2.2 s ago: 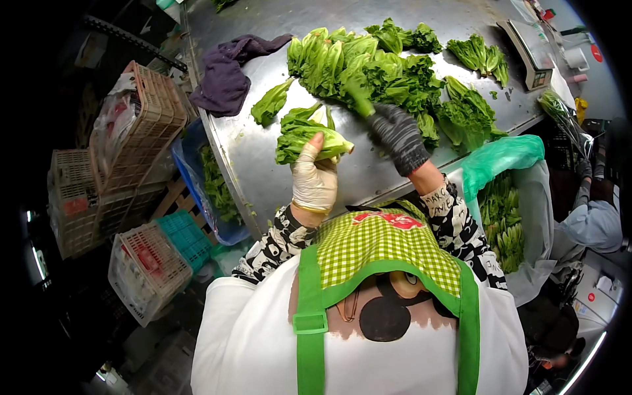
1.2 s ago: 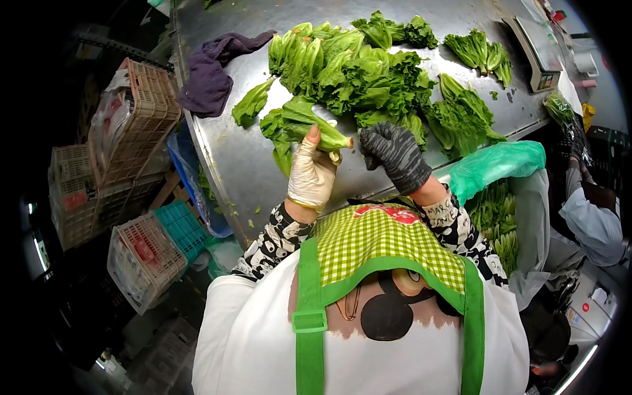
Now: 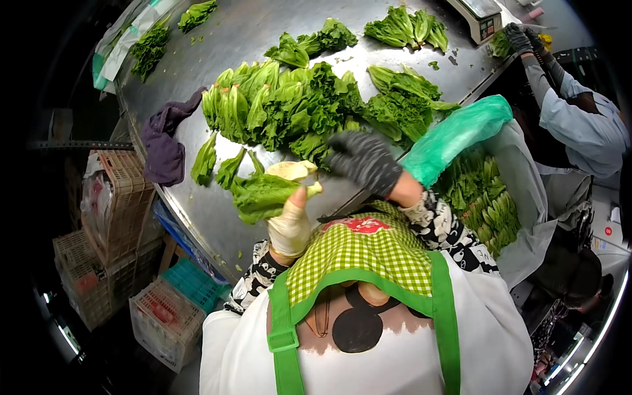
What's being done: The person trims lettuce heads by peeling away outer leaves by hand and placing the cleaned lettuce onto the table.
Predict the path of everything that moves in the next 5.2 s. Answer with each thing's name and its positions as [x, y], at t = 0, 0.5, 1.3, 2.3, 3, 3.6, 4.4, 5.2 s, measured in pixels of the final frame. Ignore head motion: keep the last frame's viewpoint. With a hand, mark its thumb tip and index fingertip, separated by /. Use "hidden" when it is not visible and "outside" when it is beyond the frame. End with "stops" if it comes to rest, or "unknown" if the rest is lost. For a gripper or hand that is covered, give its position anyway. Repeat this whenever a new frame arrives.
green lettuce head: [269, 195] [282, 175] [283, 169] [229, 190] [263, 185] [254, 179] [259, 183] [256, 176]
green lettuce head: hidden hidden [309, 148] [240, 165] [279, 156] [276, 162] [273, 158] [265, 150]
left hand: [301, 189]/[287, 165] [319, 174]/[316, 157] [303, 170]/[315, 159] [262, 178]/[255, 165] [266, 167]/[281, 155] [264, 166]/[275, 156] [297, 169]/[294, 162] [282, 169]/[280, 159]
right hand: [333, 155]/[332, 140] [411, 126]/[430, 96] [339, 155]/[324, 139] [310, 183]/[308, 171] [320, 155]/[310, 166] [327, 167]/[316, 166] [329, 144]/[327, 140] [306, 182]/[301, 163]

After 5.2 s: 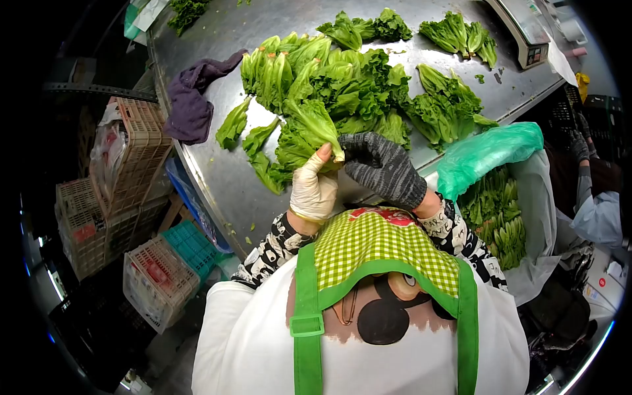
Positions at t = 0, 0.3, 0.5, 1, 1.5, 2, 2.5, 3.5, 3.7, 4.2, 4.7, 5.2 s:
green lettuce head: [296, 150] [301, 148] [281, 147] [323, 117] [356, 80] [458, 33] [457, 39] stops
green lettuce head: [316, 124] [328, 120] [315, 120] [352, 93] [384, 63] [474, 29] [472, 38] stops
small lettuce head: hidden hidden hidden hidden hidden [442, 77] [442, 77] [442, 77] [442, 77] [427, 66] [301, 121] [296, 121]
loose lettuce leaf: hidden hidden [484, 120] [484, 120] [484, 120] [484, 120] [466, 124] [389, 140] [338, 158] [323, 173] stops
left hand: [325, 148]/[323, 137] [333, 147]/[333, 135] [334, 144]/[331, 124] [359, 122]/[350, 101] [387, 88]/[385, 82] [405, 89]/[405, 86] [415, 103]/[414, 100] [362, 120]/[371, 110] [300, 130]/[305, 117] [293, 148]/[275, 130] [276, 136]/[292, 124] [285, 146]/[303, 124]
right hand: [348, 166]/[346, 146] [351, 167]/[356, 159] [359, 156]/[362, 144] [377, 131]/[371, 108] [399, 108]/[392, 88] [469, 39]/[467, 41] [486, 116]/[475, 77] [418, 142]/[416, 99] [440, 75]/[449, 63] [431, 82]/[438, 54] [357, 145]/[355, 99] [336, 163]/[326, 149]

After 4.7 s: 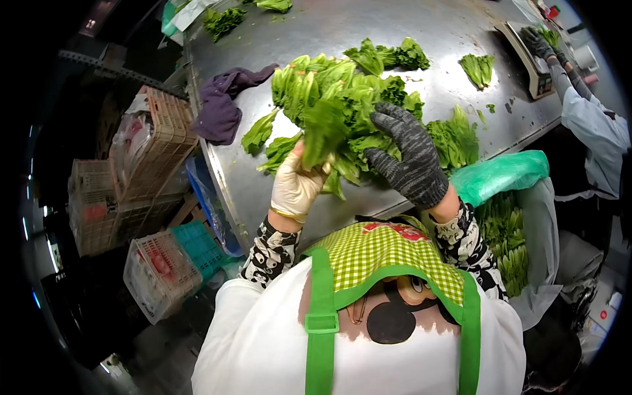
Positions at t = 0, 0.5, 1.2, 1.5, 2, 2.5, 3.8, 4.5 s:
small lettuce head: [324, 133] [320, 132] [296, 137] [323, 134] [320, 150] [314, 159] [329, 147] [330, 148]
left hand: [301, 143]/[315, 135] [308, 152]/[325, 136] [300, 149]/[296, 138] [319, 151]/[323, 142] [324, 147]/[336, 144] [330, 154]/[334, 148] [330, 150]/[339, 143] [325, 145]/[343, 141]
right hand: [370, 158]/[372, 117] [351, 173]/[343, 160] [361, 161]/[360, 149] [346, 171]/[347, 152] [352, 183]/[351, 166] [360, 155]/[356, 161] [352, 181]/[350, 169] [356, 175]/[352, 166]

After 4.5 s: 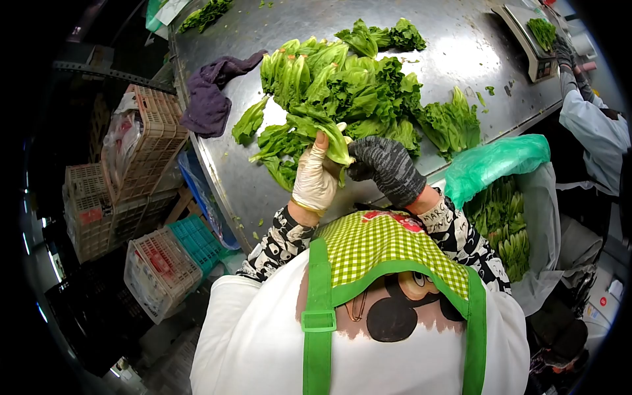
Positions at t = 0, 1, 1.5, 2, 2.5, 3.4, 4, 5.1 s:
small lettuce head: [324, 134] [315, 137] [323, 124] [322, 122] [311, 140] [352, 113] [481, 64] [481, 64]
bunch of loose lettuce leaves: [279, 153] [279, 153] [279, 153] [279, 153] [279, 153] [279, 153] [279, 153] [299, 148]
left hand: [318, 132]/[337, 127] [317, 134]/[332, 127] [332, 140]/[335, 133] [344, 142]/[336, 126] [331, 146]/[330, 122] [388, 138]/[375, 115] [368, 168]/[375, 163] [303, 163]/[277, 136]
right hand: [353, 162]/[348, 152] [343, 169]/[341, 150] [353, 153]/[356, 149] [354, 147]/[353, 136] [358, 144]/[357, 133] [391, 135]/[384, 125] [480, 79]/[479, 76] [314, 185]/[317, 147]

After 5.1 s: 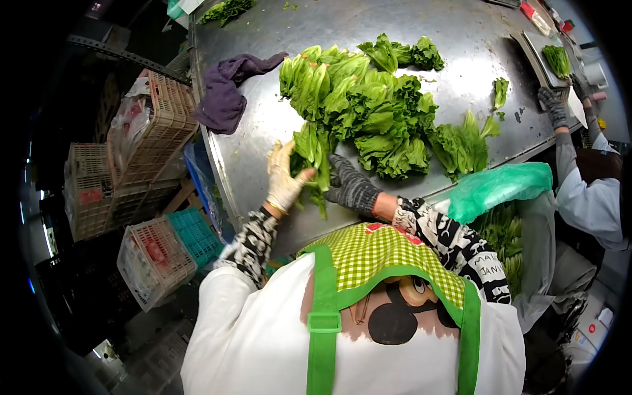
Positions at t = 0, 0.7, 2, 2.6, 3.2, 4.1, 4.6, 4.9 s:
leafy lettuce head: [403, 158] [382, 160] [347, 158] [325, 163] [313, 166] [315, 149] [309, 153] [302, 168]
bunch of loose lettuce leaves: [312, 155] [200, 167] hidden hidden hidden hidden hidden hidden
left hand: [316, 170]/[291, 141] [219, 180]/[212, 175] [335, 167]/[352, 156] [326, 171]/[322, 157] [313, 172]/[306, 163] [309, 161]/[322, 160] [323, 167]/[323, 164] [329, 174]/[322, 167]
right hand: [323, 193]/[330, 156] [395, 174]/[387, 159] [376, 168]/[372, 159] [351, 164]/[348, 157] [335, 171]/[336, 156] [340, 179]/[334, 164] [332, 172]/[333, 168] [332, 176]/[334, 167]

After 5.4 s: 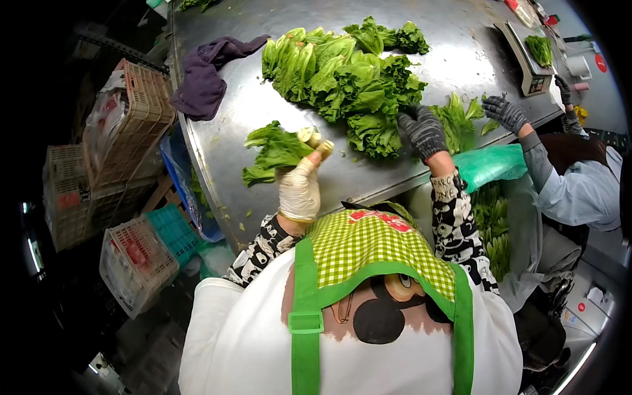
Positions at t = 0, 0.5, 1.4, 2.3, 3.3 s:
leafy lettuce head: [284, 149] [294, 139] [291, 135] [293, 134] [259, 142]
large lettuce head: hidden [409, 126] [323, 113] [324, 113] [271, 115]
left hand: [314, 152]/[308, 135] [318, 144]/[326, 133] [317, 139]/[325, 129] [316, 138]/[319, 130] [286, 134]/[282, 127]
right hand: [400, 114]/[405, 110] [417, 134]/[417, 102] [348, 140]/[349, 129] [334, 156]/[331, 137] [323, 147]/[321, 135]

